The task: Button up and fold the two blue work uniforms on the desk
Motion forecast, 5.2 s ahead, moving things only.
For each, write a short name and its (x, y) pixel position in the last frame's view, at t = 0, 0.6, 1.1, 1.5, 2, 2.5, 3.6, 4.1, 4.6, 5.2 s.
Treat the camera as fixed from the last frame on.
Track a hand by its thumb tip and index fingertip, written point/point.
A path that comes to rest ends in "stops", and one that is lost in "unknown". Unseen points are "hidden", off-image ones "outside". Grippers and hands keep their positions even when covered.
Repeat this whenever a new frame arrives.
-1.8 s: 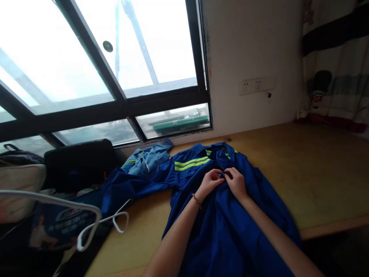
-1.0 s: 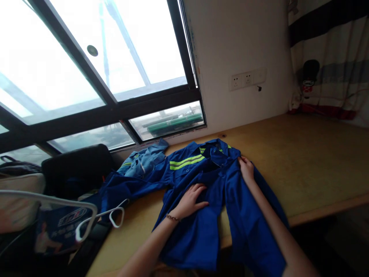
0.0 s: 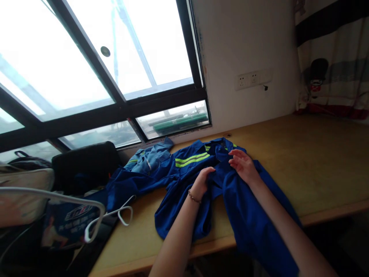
dark blue work jacket with yellow reflective stripes: (218, 181) (215, 186) (217, 186) (217, 186) (218, 188) (219, 187) (222, 187) (219, 180) (138, 141) (150, 164)
left hand: (214, 170)/(215, 170) (215, 171)/(215, 175) (215, 170)/(215, 175) (216, 171)/(216, 176) (218, 174)/(217, 179) (222, 176)/(221, 179) (221, 171)/(223, 168) unknown
right hand: (234, 158)/(232, 152) (214, 175)/(213, 177) (216, 174)/(218, 177) (217, 175)/(213, 169) (218, 179)/(216, 180) (220, 178)/(221, 180) (225, 165)/(226, 159) (231, 164)/(226, 165) (251, 161)/(249, 165) (250, 163)/(249, 168)

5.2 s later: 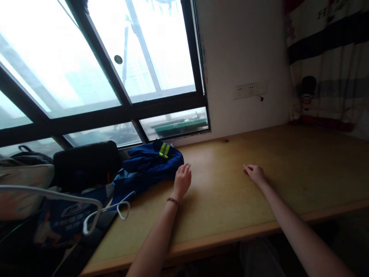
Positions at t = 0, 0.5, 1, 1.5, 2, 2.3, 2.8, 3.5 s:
left hand: (190, 174)/(191, 168) (203, 181)/(199, 188) (202, 181)/(198, 187) (202, 181)/(198, 187) (202, 181)/(198, 187) (201, 181)/(198, 187) (200, 180)/(198, 185) (169, 175)/(170, 169)

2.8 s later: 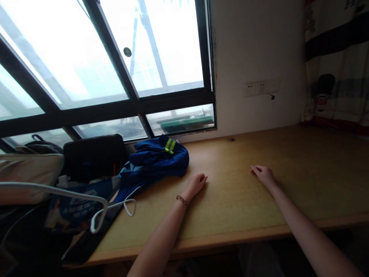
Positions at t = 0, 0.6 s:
left hand: (207, 177)/(204, 183) (175, 171)/(176, 165)

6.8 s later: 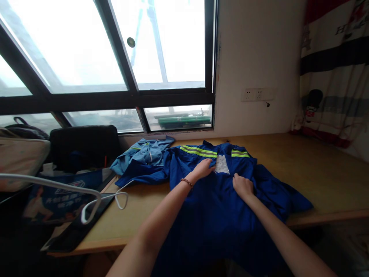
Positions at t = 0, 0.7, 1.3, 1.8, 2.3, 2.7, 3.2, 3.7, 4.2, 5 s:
left hand: (216, 169)/(215, 162) (212, 181)/(212, 172) unknown
right hand: (235, 178)/(236, 180) (210, 206)/(216, 206) unknown

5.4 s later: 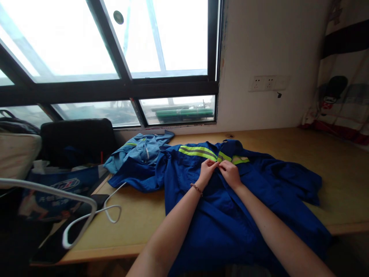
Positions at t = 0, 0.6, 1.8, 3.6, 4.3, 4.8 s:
left hand: (219, 163)/(216, 165) (215, 161)/(211, 162) (216, 161)/(212, 160) (219, 173)/(218, 172) (222, 175)/(219, 175) (220, 174)/(216, 173)
right hand: (220, 166)/(218, 167) (219, 166)/(216, 163) (224, 181)/(222, 174) (236, 165)/(229, 163) (223, 174)/(222, 173) (219, 177)/(220, 176)

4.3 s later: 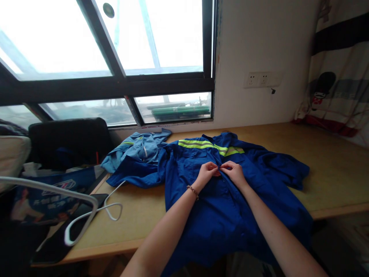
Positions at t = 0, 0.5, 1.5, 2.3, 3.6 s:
left hand: (221, 169)/(218, 169) (218, 168)/(215, 167) (217, 167)/(215, 166) (220, 172)/(216, 167) (216, 160)/(214, 157)

